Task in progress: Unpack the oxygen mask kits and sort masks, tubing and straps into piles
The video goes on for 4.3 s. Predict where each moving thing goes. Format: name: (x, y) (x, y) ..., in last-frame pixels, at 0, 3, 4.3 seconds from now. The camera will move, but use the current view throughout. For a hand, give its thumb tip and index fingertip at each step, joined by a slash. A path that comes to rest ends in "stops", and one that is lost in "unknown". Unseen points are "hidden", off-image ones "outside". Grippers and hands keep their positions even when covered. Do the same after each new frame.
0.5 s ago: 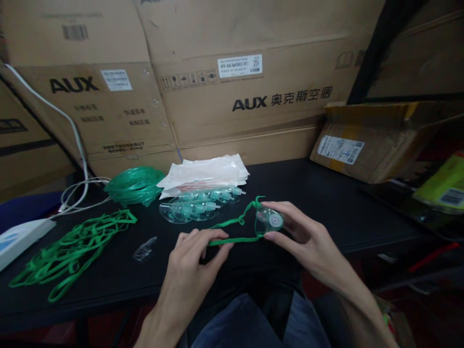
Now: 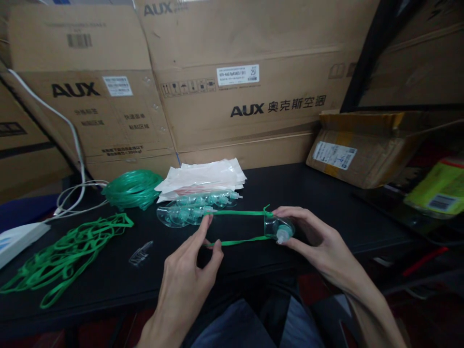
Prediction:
clear oxygen mask with green strap: (279, 228) outside (309, 257)
left hand: (217, 242)/(213, 214) (279, 259)/(281, 241) (250, 273)/(253, 273)
right hand: (278, 237)/(276, 217) outside/(417, 84) (287, 257)/(277, 248)

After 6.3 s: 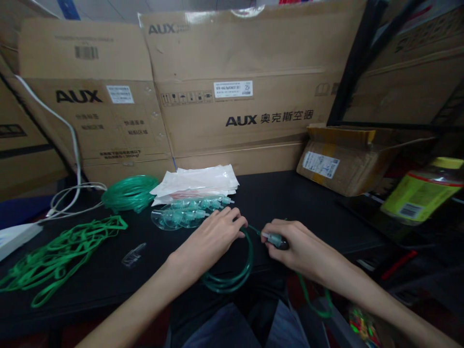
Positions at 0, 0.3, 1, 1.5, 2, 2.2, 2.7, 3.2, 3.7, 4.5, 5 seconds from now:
clear oxygen mask with green strap: (273, 238) (264, 226) (268, 215) (268, 220) (274, 220) (272, 217) (272, 221) (268, 222) (265, 222) stops
single coil of green tubing: (228, 257) (231, 255) (228, 250) (228, 250) (228, 250) (228, 250) (228, 250) (229, 250) (228, 249) stops
left hand: (239, 234)/(245, 225) (221, 227)/(234, 218) (246, 221)/(252, 221) (247, 219)/(253, 219) (249, 221)/(253, 220) (248, 220)/(253, 219) (247, 220)/(252, 218) (249, 221)/(253, 218) (244, 217)/(249, 220) stops

